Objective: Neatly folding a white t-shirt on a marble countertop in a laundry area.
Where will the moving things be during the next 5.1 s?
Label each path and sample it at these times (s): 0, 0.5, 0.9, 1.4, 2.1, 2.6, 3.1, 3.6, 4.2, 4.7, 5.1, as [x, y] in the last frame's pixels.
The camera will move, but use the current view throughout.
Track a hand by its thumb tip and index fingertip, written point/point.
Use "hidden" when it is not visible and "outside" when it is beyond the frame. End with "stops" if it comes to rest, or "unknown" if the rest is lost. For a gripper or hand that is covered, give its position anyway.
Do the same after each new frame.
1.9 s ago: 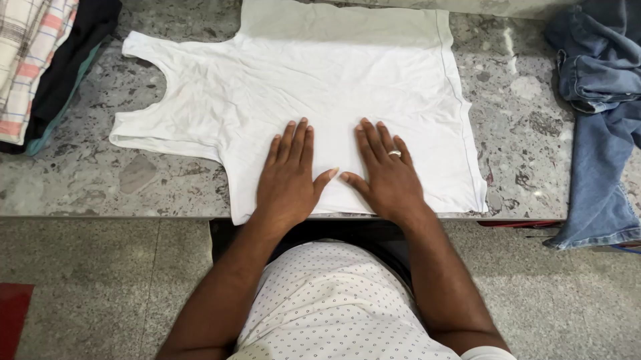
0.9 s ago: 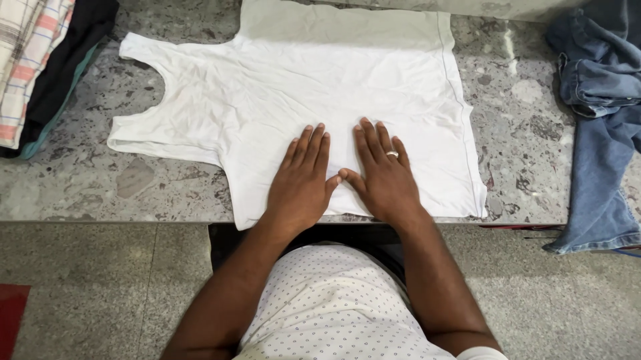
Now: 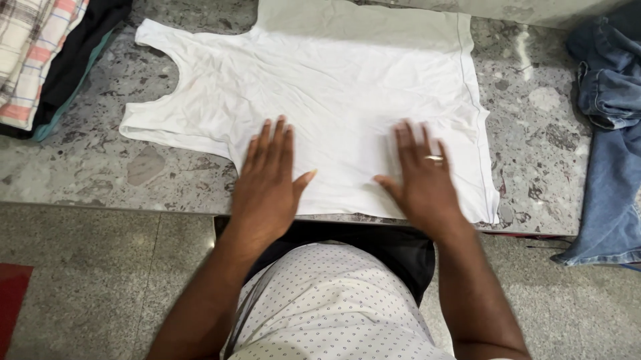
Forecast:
white sleeveless shirt: [335, 108] [335, 108] [335, 108] [327, 103] [331, 105] [355, 101] [365, 118] [365, 120] [354, 112] [358, 112] [363, 113]
left hand: [315, 173]/[287, 126] [292, 171]/[261, 131] [164, 124]/[117, 99] [145, 125]/[112, 123] [143, 119]/[127, 106] [336, 111]/[337, 94] [371, 169]/[360, 134] [280, 233]/[259, 186] [251, 192]/[254, 168] [273, 207]/[265, 176] [260, 202]/[267, 179]
right hand: [375, 180]/[400, 126] [366, 183]/[386, 131] [324, 170]/[328, 102] [181, 44]/[184, 18] [144, 13]/outside outside [365, 28]/[379, 22] [374, 46]/[381, 36] [285, 8]/outside outside outside

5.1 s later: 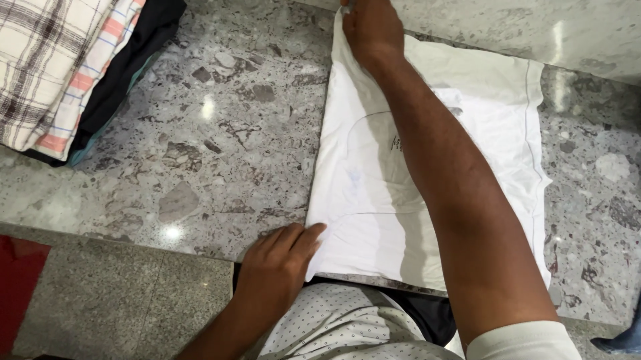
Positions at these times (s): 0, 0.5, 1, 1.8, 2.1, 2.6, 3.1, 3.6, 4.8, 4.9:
white sleeveless shirt: [426, 160] [423, 161] [430, 172] [430, 172] [430, 172] [430, 172] [430, 172] [430, 172] [423, 182] [421, 182]
left hand: [308, 248]/[318, 224] [312, 208]/[320, 194] [358, 229]/[334, 171] [368, 240]/[337, 171] [374, 241]/[344, 177] [377, 242]/[345, 176] [380, 246]/[349, 174] [379, 252]/[347, 185] [290, 291]/[308, 267] [291, 283]/[300, 265]
right hand: [346, 14]/[347, 5] [340, 40]/[336, 27] [316, 100]/[339, 47] [388, 118]/[434, 67] [388, 146]/[428, 104] [406, 168]/[450, 126] [427, 204]/[477, 157] [402, 250]/[446, 197] [508, 290]/[527, 261] [520, 285]/[527, 261]

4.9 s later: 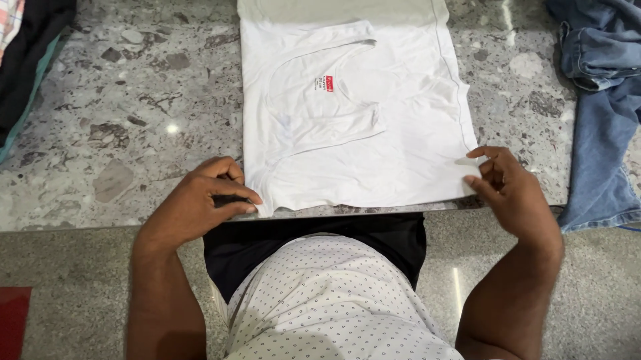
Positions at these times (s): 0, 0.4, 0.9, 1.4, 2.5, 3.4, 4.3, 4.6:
white sleeveless shirt: [353, 100] [357, 82] [353, 46] [353, 46] [353, 52] [335, 95] [326, 98] [323, 97]
left hand: [252, 220]/[259, 203] [247, 132]/[248, 126] [243, 11]/[241, 10] [244, 18]/[240, 5] [270, 110]/[260, 62] [226, 158]/[231, 138] [430, 147]/[446, 140] [433, 164]/[438, 141]
right hand: [468, 181]/[473, 161] [490, 146]/[479, 124] [477, 31]/[463, 40] [464, 19]/[460, 18] [429, 98]/[470, 52] [450, 159]/[472, 130] [441, 168]/[458, 160] [446, 163]/[458, 154]

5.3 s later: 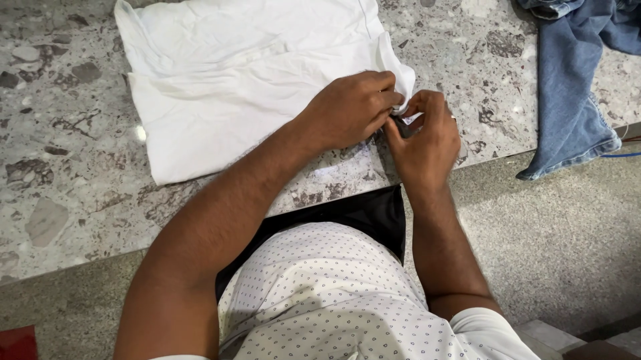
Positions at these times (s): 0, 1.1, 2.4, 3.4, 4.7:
white sleeveless shirt: [262, 82] [270, 83] [277, 84] [284, 79] [283, 77]
left hand: [389, 116]/[397, 97] [392, 141]/[392, 130] [401, 135]/[404, 80] [389, 113]/[381, 57] [389, 111]/[380, 55]
right hand: [387, 122]/[415, 104] [394, 97]/[405, 76] [423, 75]/[428, 71] [405, 43]/[402, 40] [423, 25]/[421, 18]

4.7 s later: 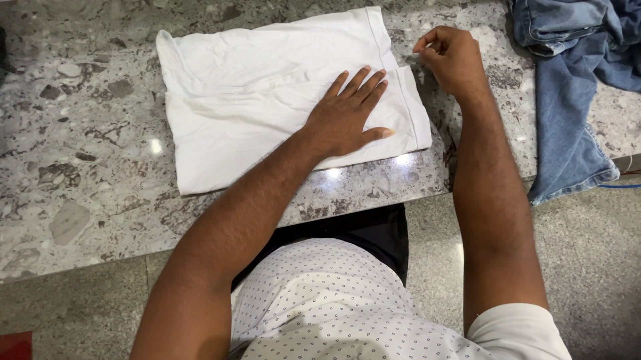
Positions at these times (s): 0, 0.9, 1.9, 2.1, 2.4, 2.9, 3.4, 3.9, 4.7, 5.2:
left hand: [390, 133]/[383, 82] [373, 107]/[364, 55] [238, 161]/[185, 127] [236, 162]/[185, 129] [199, 136]/[161, 96] [202, 113]/[191, 104] [183, 99]/[173, 90] [177, 95]/[166, 96] [220, 109]/[219, 99] [254, 140]/[218, 91]
right hand: [423, 55]/[421, 49] [406, 65]/[411, 61] [246, 105]/[239, 88] [248, 80]/[251, 73] [243, 75]/[248, 71] [234, 86]/[240, 78] [233, 74]/[248, 66] [328, 83]/[326, 74] [298, 77]/[292, 70] [254, 146]/[254, 88]

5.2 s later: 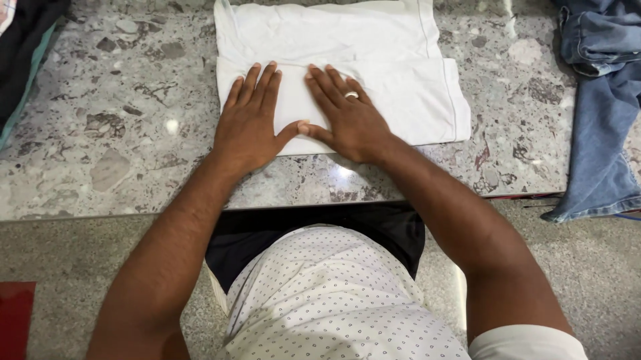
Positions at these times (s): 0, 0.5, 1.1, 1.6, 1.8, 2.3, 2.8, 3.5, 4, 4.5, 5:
white sleeveless shirt: [337, 76] [337, 76] [337, 76] [337, 76] [337, 76] [337, 76] [337, 76] [337, 76] [343, 75] [343, 67] [338, 115]
left hand: [303, 124]/[276, 72] [298, 126]/[251, 68] [319, 129]/[275, 73] [320, 121]/[301, 81] [319, 121]/[284, 74] [326, 117]/[291, 63] [332, 122]/[320, 64] [271, 67]/outside outside outside [229, 121]/[240, 108]
right hand: [302, 129]/[310, 75] [382, 102]/[409, 55] [388, 103]/[428, 52] [325, 125]/[339, 71] [372, 111]/[399, 64] [384, 99]/[412, 54] [358, 124]/[373, 66] [399, 84]/[429, 27] [421, 11]/outside [442, 11]/[445, 5] [451, 115]/[451, 112]

